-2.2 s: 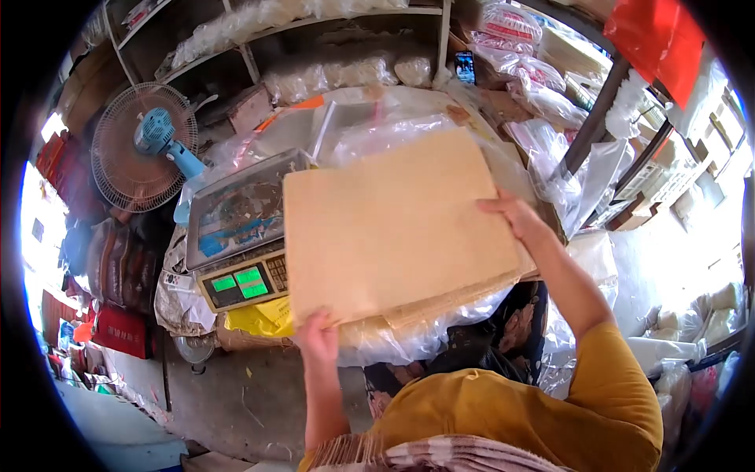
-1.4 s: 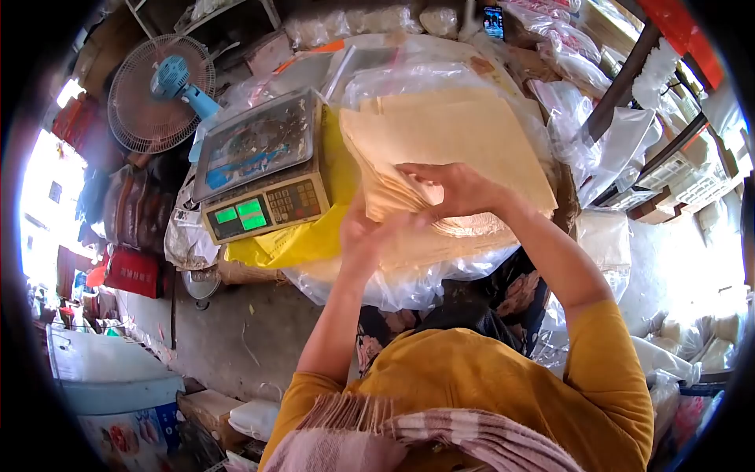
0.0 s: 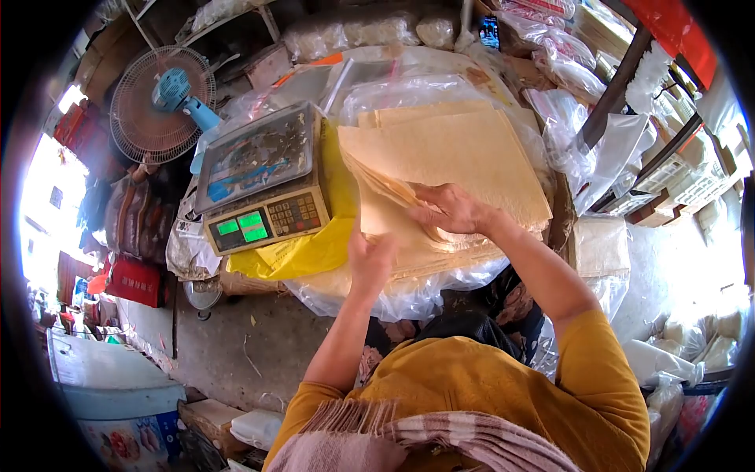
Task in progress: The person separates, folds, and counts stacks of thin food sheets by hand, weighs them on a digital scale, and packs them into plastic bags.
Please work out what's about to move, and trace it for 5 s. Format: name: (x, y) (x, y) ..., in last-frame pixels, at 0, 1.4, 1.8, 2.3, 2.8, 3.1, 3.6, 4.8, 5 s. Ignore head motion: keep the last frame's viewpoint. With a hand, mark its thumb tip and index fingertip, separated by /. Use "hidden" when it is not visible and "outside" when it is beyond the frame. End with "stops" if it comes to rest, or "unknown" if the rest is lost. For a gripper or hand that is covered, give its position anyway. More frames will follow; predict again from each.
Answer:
stack of thin tan food sheets: (448, 171) (450, 170) (456, 167) (452, 159) (453, 170) (450, 191) (458, 112) (475, 148) (468, 155)
stack of thin tan food sheets: hidden hidden (387, 216) (401, 207) (427, 177) stops
left hand: (397, 231)/(382, 202) (386, 239)/(374, 219) (348, 229)/(357, 217) (372, 222)/(371, 215) (337, 170)/(358, 169) (367, 189)/(368, 179) (357, 149)/(348, 131) (436, 114)/(428, 101) (436, 116)/(414, 105)
right hand: (410, 212)/(407, 184) (394, 220)/(393, 183) (416, 201)/(424, 193) (455, 148)/(457, 151) (453, 203)/(434, 176) (420, 272)/(410, 221) (563, 126)/(557, 114) (509, 134)/(504, 120) (498, 135)/(493, 130)

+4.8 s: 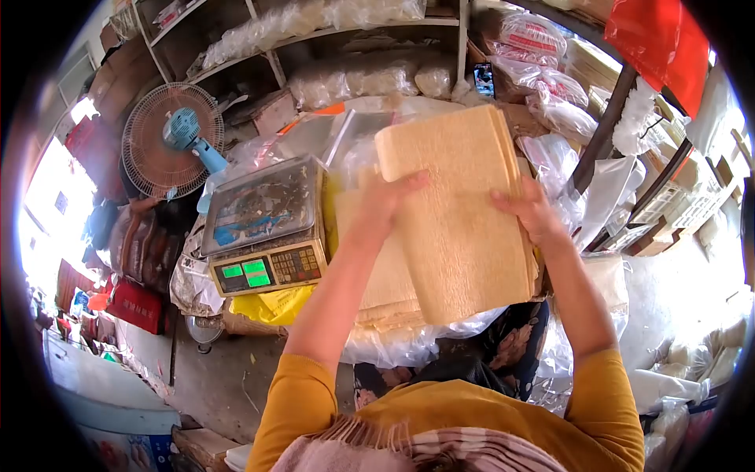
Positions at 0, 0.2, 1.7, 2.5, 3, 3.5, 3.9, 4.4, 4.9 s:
stack of thin tan food sheets: (460, 212) (457, 215) (474, 229) (474, 229) (474, 229) (474, 229) (473, 232) (493, 231) (521, 265)
clear plastic bag: hidden hidden (420, 87) (410, 231) (377, 232) (415, 225) (438, 209) (452, 199) (400, 101)
left hand: (425, 180)/(419, 164) (428, 177)/(408, 165) (362, 78)/(340, 91) (373, 231)/(369, 203) (403, 258)/(400, 235) (371, 186)/(376, 171) (422, 222)/(427, 223) (443, 232)/(449, 232) (354, 140)/(360, 117)
right hand: (493, 196)/(490, 181) (486, 194)/(482, 187) (525, 128)/(528, 120) (467, 233)/(465, 237) (441, 233)/(430, 243) (476, 239)/(481, 225) (501, 231)/(513, 228) (530, 228)/(524, 222) (560, 274)/(552, 261)

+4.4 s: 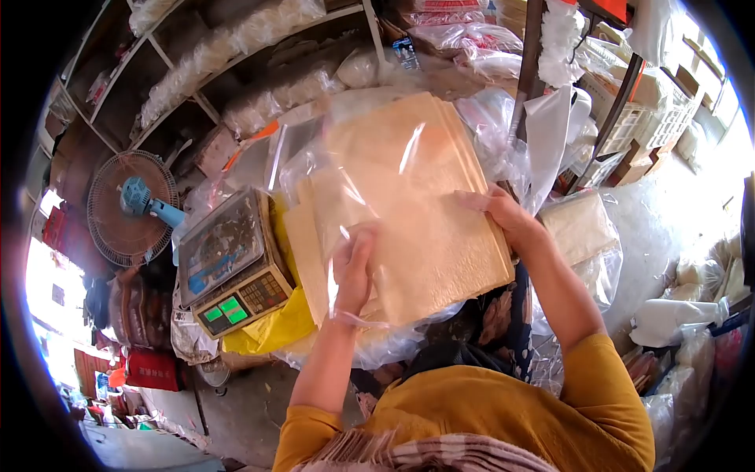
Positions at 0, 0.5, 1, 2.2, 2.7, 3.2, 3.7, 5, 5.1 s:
stack of thin tan food sheets: (425, 212) (469, 239) (475, 275) (427, 305) (432, 297) (435, 293) (433, 289) (425, 279) (418, 264)
clear plastic bag: (366, 195) (279, 119) (358, 195) (365, 184) (376, 190) (389, 203) (406, 245) (413, 256) (415, 257)
left hand: (364, 232)/(374, 228) (247, 174)/(246, 150) (385, 199)/(383, 196) (392, 202)/(391, 199) (404, 212)/(405, 207) (360, 254)/(339, 231) (372, 313)/(386, 299) (410, 335)/(416, 325) (416, 344)/(422, 334)
right hand: (460, 199)/(455, 194) (511, 239)/(502, 226) (509, 279)/(506, 248) (446, 286)/(438, 264) (453, 266)/(445, 256) (466, 269)/(458, 265) (464, 265)/(457, 264) (474, 326)/(470, 318) (467, 310)/(463, 303)

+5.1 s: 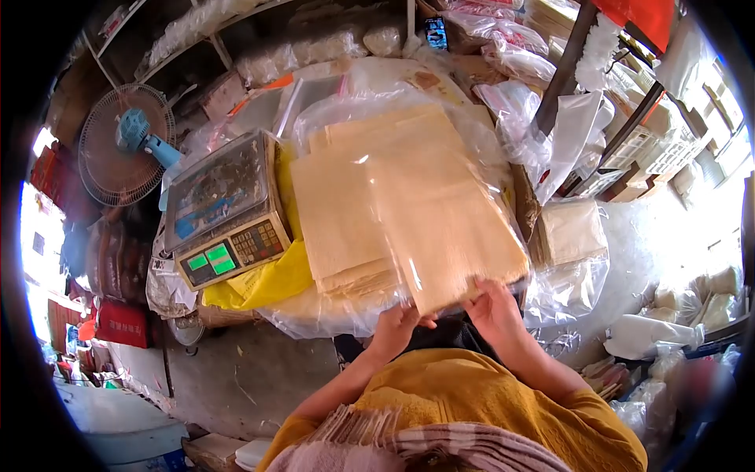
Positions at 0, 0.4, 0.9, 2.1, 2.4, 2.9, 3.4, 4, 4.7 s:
stack of thin tan food sheets: (444, 224) (435, 208) (452, 198) (422, 206) stops
stack of thin tan food sheets: (348, 206) (348, 206) (357, 206) (402, 81) (400, 96) (383, 91) (402, 162) (542, 239) (462, 270)
clear plastic bag: (439, 218) (438, 218) (452, 210) (424, 219) (424, 219) (424, 219) (424, 219) (424, 219) (401, 210)
left hand: (420, 312)/(426, 303) (314, 236)/(300, 226) (324, 198)/(325, 198) (291, 126)/(284, 110) (323, 148)/(315, 128) (414, 163)/(398, 111) (330, 134)/(329, 112) (393, 287)/(397, 248) (374, 243)/(374, 234)
right hand: (482, 280)/(479, 272) (488, 254)/(482, 242) (489, 252)/(484, 241) (533, 86)/(521, 76) (491, 113)/(487, 100) (406, 158)/(407, 91) (447, 155)/(442, 117) (579, 216)/(563, 186) (479, 239)/(468, 230)

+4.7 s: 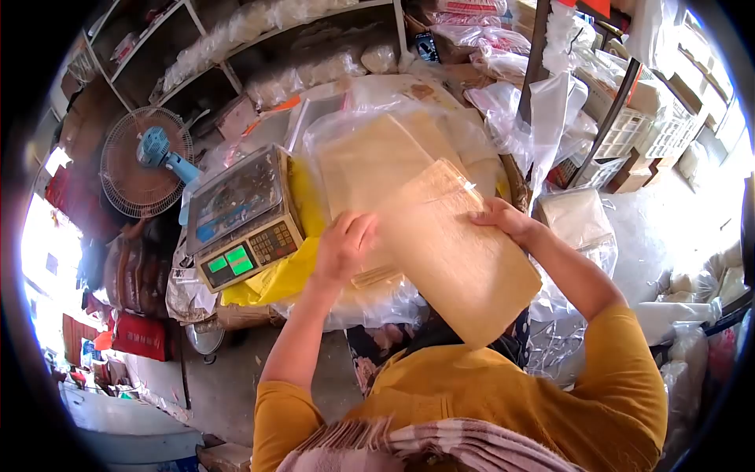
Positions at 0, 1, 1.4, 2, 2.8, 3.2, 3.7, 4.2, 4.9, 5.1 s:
stack of thin tan food sheets: (372, 159) (372, 159) (372, 159) (402, 128) (404, 180) stops
stack of thin tan food sheets: (458, 250) (433, 233) (423, 202) (415, 128) (407, 175) stops
clear plastic bag: (383, 177) (414, 182) (397, 152) (403, 118) (402, 187) (401, 189) (400, 189) (408, 188) (408, 185) (404, 181)
left hand: (372, 223)/(372, 214) (417, 263)/(393, 244) (440, 199)/(439, 194) (436, 201)/(431, 190) (381, 267)/(388, 279) (367, 270)/(373, 279) (361, 262)/(370, 278) (362, 264)/(367, 276) (374, 251)/(371, 250) (368, 236)/(370, 243)
right hand: (469, 218)/(460, 213) (479, 272)/(469, 264) (464, 240)/(454, 237) (427, 169)/(423, 153) (422, 245)/(413, 239) (445, 252)/(455, 247) (374, 273)/(380, 265) (562, 311)/(566, 307) (448, 271)/(434, 239) (440, 244)/(440, 230)

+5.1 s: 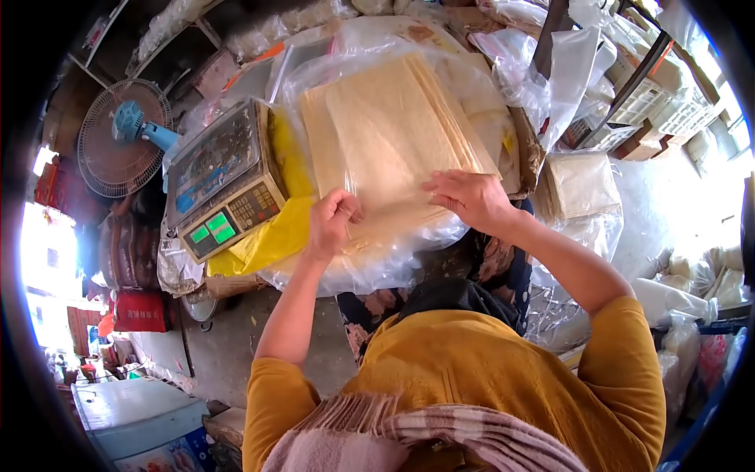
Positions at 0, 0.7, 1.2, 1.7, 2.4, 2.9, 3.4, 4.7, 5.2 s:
stack of thin tan food sheets: (393, 136) (393, 136) (393, 136) (393, 136) (393, 136) (393, 136) (393, 136) (604, 179) (584, 162)
stack of thin tan food sheets: (394, 132) (394, 132) (394, 132) (394, 132) (394, 132) (394, 132) (394, 132) (607, 177) (584, 159)
clear plastic bag: (394, 139) (394, 115) (393, 115) (406, 114) (408, 119) (404, 114) (405, 107) (604, 179) (584, 162)
left hand: (353, 199)/(356, 207) (349, 191)/(345, 187) (346, 196)/(331, 167) (401, 176)/(409, 152) (411, 182)/(402, 176) (410, 174)/(398, 174) (409, 175)/(399, 164) (437, 212)/(429, 180) (325, 218)/(319, 207)
right hand: (438, 210)/(438, 193) (427, 185)/(429, 181) (417, 182)/(430, 180) (419, 186)/(426, 177) (476, 174)/(477, 169) (464, 151)/(477, 157) (487, 141)/(483, 126) (606, 210)/(601, 206) (473, 199)/(470, 165)

